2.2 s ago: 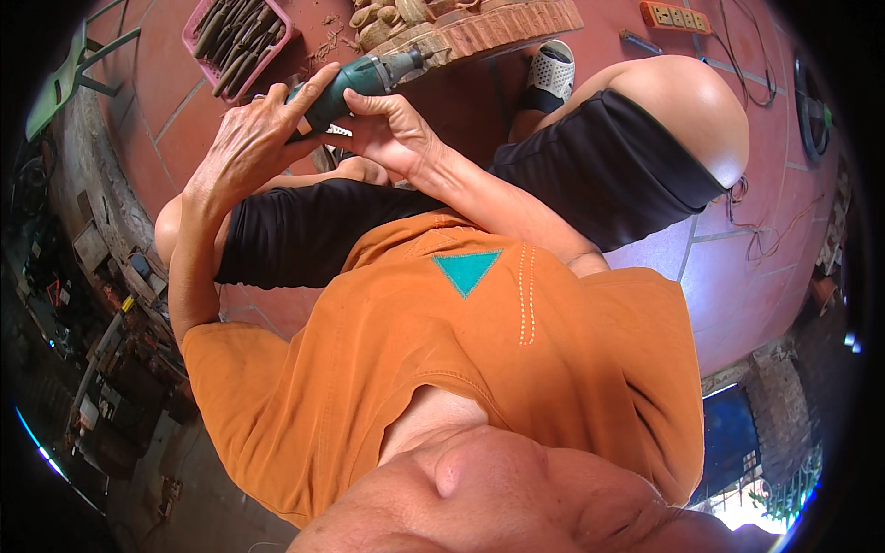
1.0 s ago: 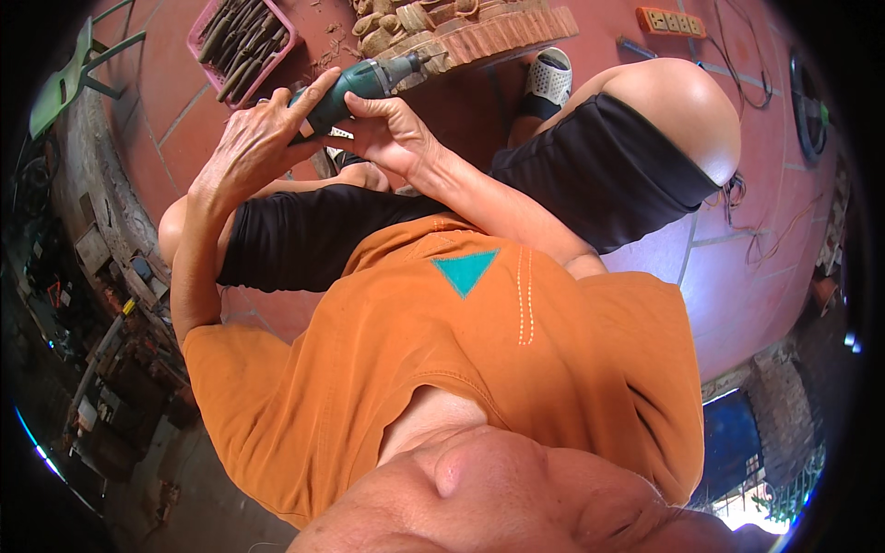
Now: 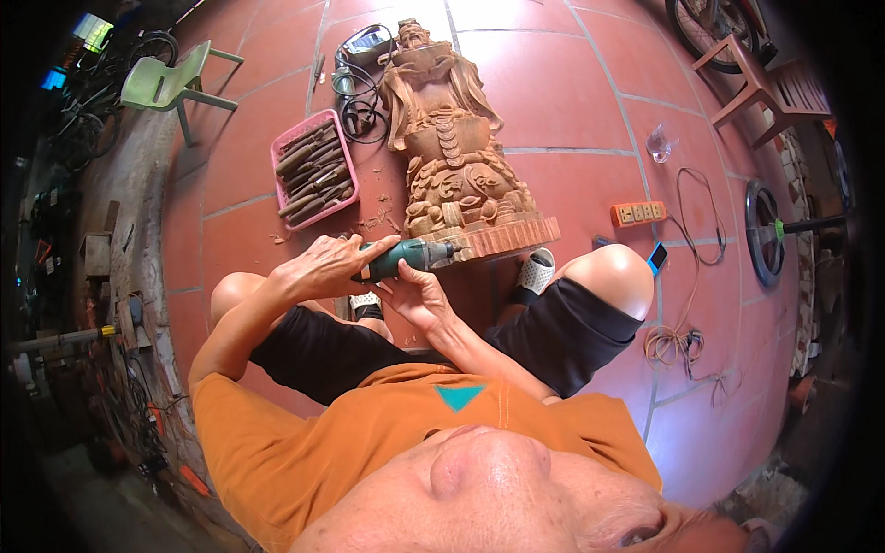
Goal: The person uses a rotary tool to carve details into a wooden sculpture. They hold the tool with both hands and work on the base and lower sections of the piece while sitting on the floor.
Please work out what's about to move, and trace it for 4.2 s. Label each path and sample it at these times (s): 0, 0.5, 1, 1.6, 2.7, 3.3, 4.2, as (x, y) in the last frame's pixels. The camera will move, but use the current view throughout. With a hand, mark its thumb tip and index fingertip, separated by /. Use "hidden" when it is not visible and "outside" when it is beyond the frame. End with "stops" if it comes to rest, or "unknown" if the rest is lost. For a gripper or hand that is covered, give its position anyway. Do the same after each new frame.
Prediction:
left hand: (374, 292)/(396, 237) (376, 292)/(398, 233) (377, 293)/(400, 234) (379, 295)/(399, 235) (337, 286)/(377, 241) (334, 282)/(371, 241) (339, 290)/(359, 245)
right hand: (400, 261)/(390, 250) (401, 261)/(393, 246) (401, 261)/(393, 247) (401, 261)/(392, 249) (416, 251)/(401, 241) stops

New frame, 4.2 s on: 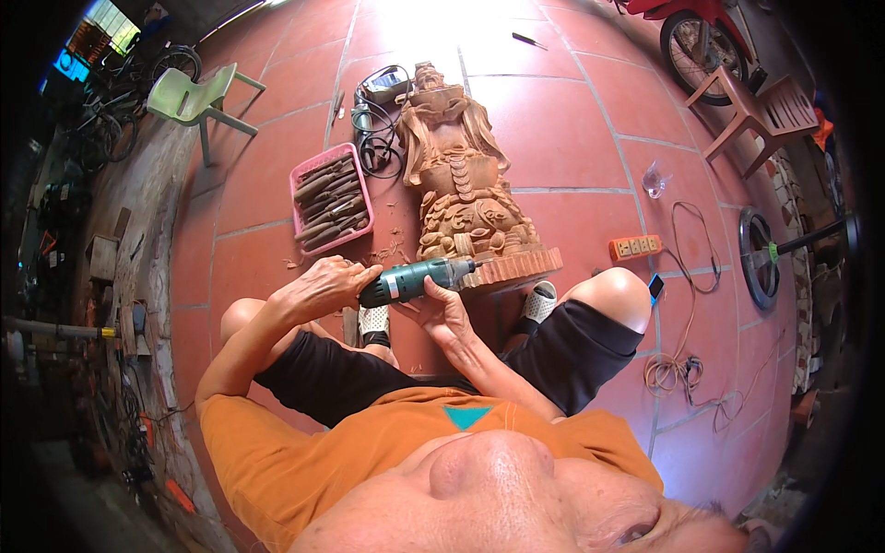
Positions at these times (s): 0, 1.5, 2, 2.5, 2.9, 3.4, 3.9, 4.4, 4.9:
left hand: (356, 308)/(378, 267) (356, 321)/(385, 264) (369, 318)/(394, 258) (381, 311)/(410, 249) (386, 310)/(419, 249) (381, 311)/(423, 250) (382, 305)/(422, 249) stops

